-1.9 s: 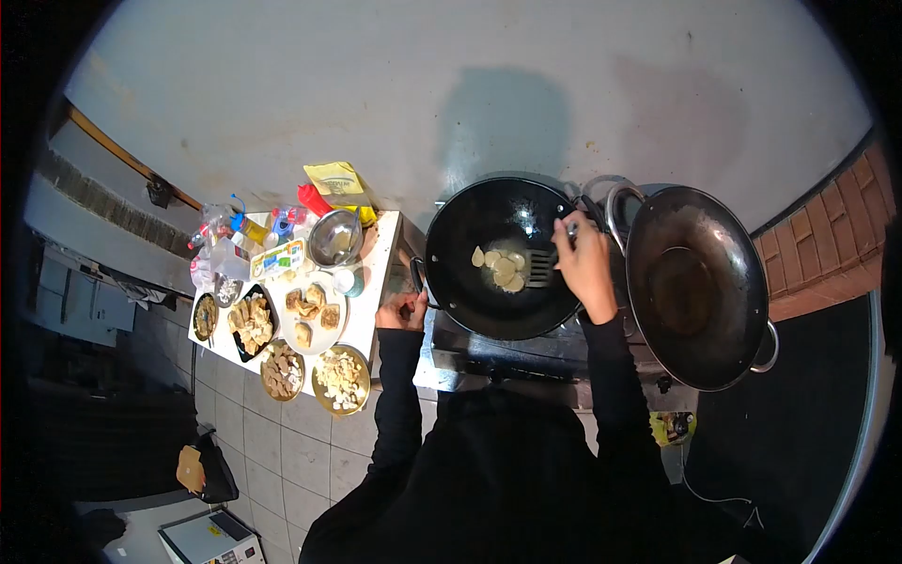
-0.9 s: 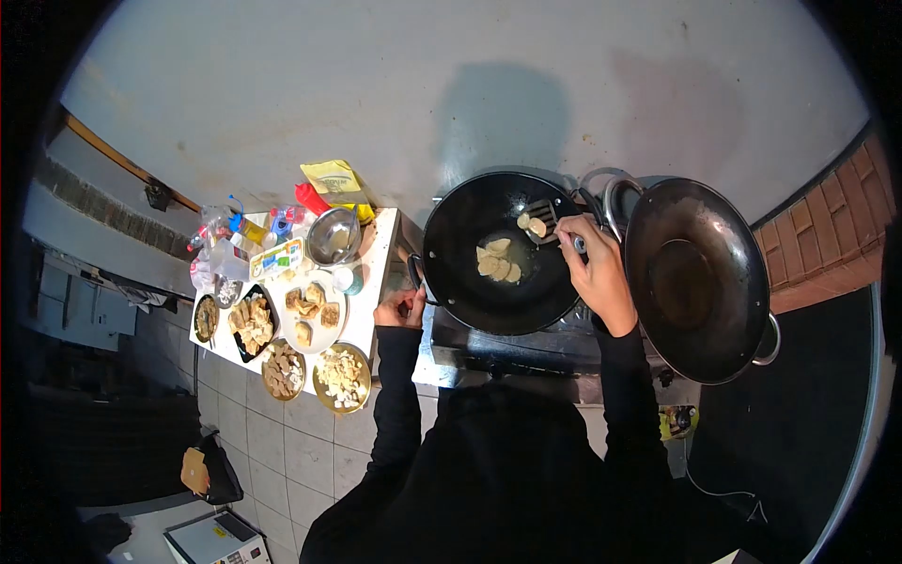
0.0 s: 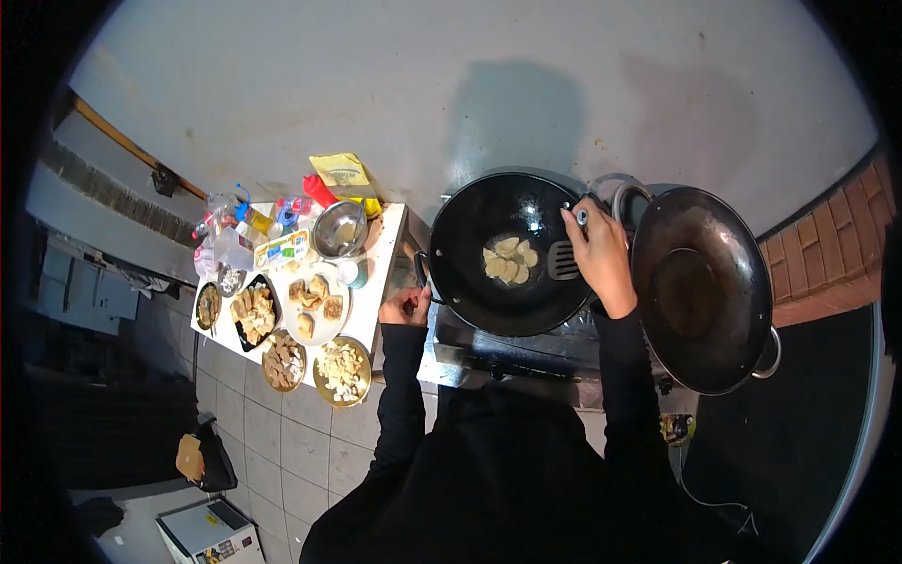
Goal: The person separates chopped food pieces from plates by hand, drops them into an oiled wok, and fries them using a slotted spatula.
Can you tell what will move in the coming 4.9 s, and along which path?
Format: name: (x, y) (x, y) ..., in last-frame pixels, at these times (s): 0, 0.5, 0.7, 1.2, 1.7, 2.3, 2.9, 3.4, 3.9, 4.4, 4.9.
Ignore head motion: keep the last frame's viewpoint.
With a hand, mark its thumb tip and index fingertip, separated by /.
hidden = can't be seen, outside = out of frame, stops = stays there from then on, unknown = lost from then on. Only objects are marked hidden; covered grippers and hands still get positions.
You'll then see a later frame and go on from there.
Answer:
black slotted spatula: (569, 248) (536, 252) (542, 252) (548, 262) (570, 251) (537, 233) (532, 239) (529, 245) (542, 241) (539, 238) (530, 237)
bunch of pale food slices: (510, 261) (491, 257) (495, 262) (494, 264) (494, 264) (475, 260) (465, 263) (485, 257) (505, 257) stops
right hand: (569, 210)/(582, 215) (544, 225)/(549, 225) (548, 236)/(552, 234) (556, 239)/(563, 238) (579, 218)/(585, 220) (557, 211)/(557, 211) (561, 211)/(558, 213) (555, 220)/(554, 222) (555, 238)/(557, 234) (556, 240)/(555, 237) (542, 255)/(542, 247)

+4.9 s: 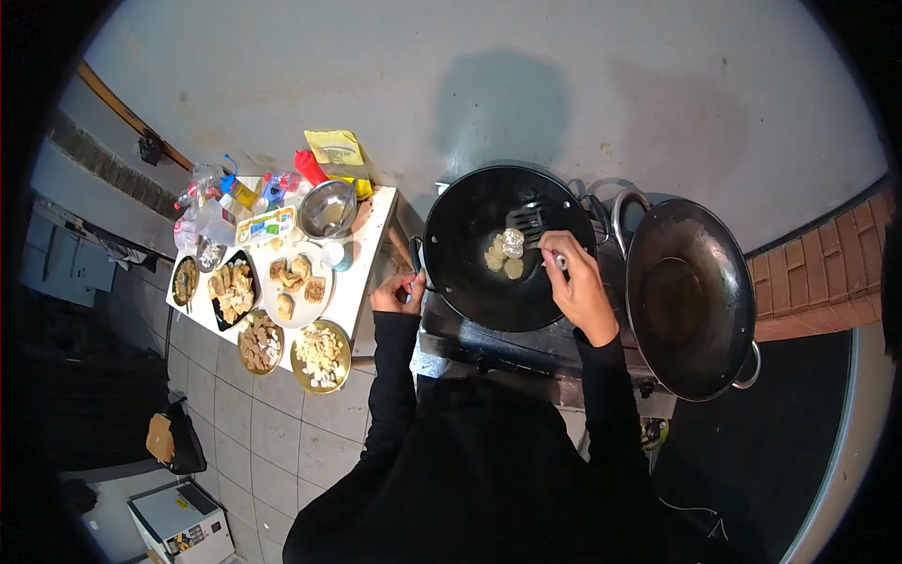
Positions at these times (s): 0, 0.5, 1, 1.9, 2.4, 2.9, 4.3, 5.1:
black slotted spatula: (537, 233) (556, 236) (544, 250) (545, 238) (538, 236) (571, 242) (566, 241) (536, 234)
bunch of pale food slices: (505, 252) (501, 258) (506, 256) (504, 253) (504, 253) (507, 252) (507, 252) (491, 230)
right hand: (547, 252)/(548, 244) (569, 240)/(570, 234) (562, 220)/(563, 223) (557, 247)/(561, 241) (549, 253)/(550, 245) (580, 224)/(584, 220) (575, 233)/(578, 230) (570, 218)/(567, 220)

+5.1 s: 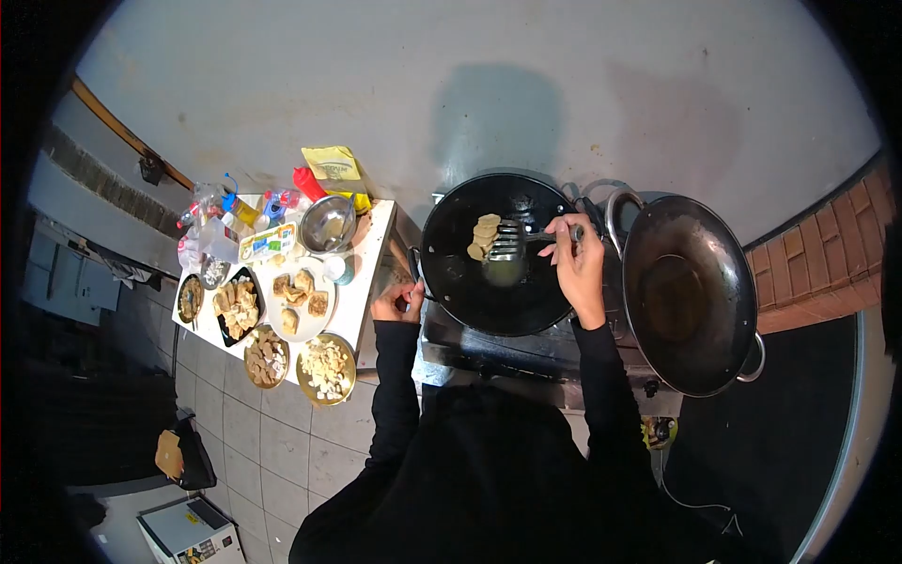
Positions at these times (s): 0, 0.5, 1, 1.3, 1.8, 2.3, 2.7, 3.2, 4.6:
black slotted spatula: (528, 238) (529, 252) (555, 260) (522, 251) (528, 249) (559, 263) (528, 255) (543, 243) (542, 245)
bunch of pale food slices: (485, 237) (494, 263) (496, 264) (482, 254) (501, 263) (499, 270) (483, 263) (493, 263) (500, 265)
right hand: (561, 220)/(558, 223) (538, 258)/(541, 253) (566, 229)/(571, 230) (542, 221)/(542, 224) (530, 265)/(536, 259) (569, 241)/(577, 240) (544, 230)/(547, 231) (564, 210)/(565, 212) (549, 212)/(554, 214)

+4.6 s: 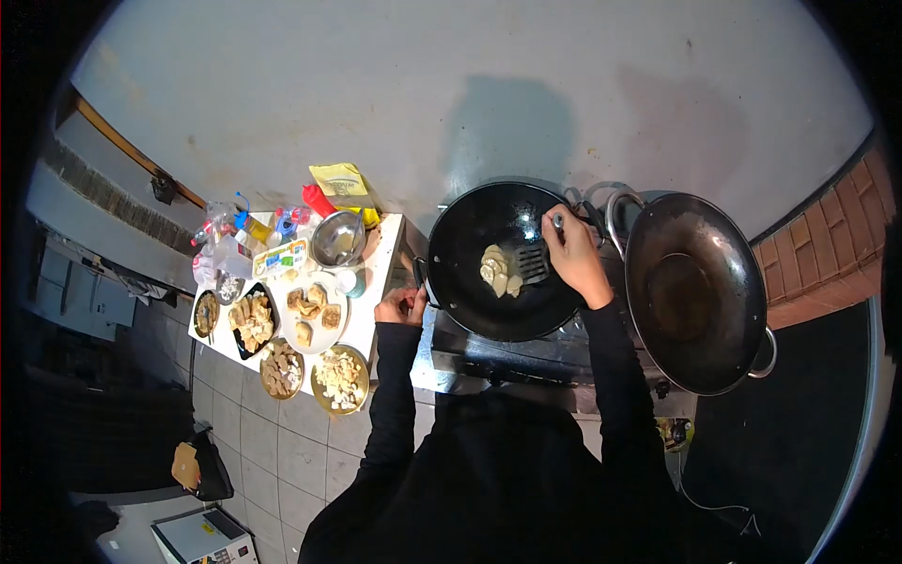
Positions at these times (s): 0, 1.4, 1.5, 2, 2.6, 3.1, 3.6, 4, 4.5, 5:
black slotted spatula: (541, 250) (539, 250) (530, 247) (527, 243) (545, 250) (534, 253) (540, 259) (541, 262) (545, 263) (550, 278)
right hand: (546, 217)/(552, 218) (543, 218)/(549, 220) (541, 211)/(546, 214) (542, 209)/(548, 212) (546, 216)/(553, 218) (541, 217)/(545, 219) (553, 225)/(555, 231) (558, 233)/(562, 236) (576, 237)/(574, 243) (593, 264)/(591, 268)

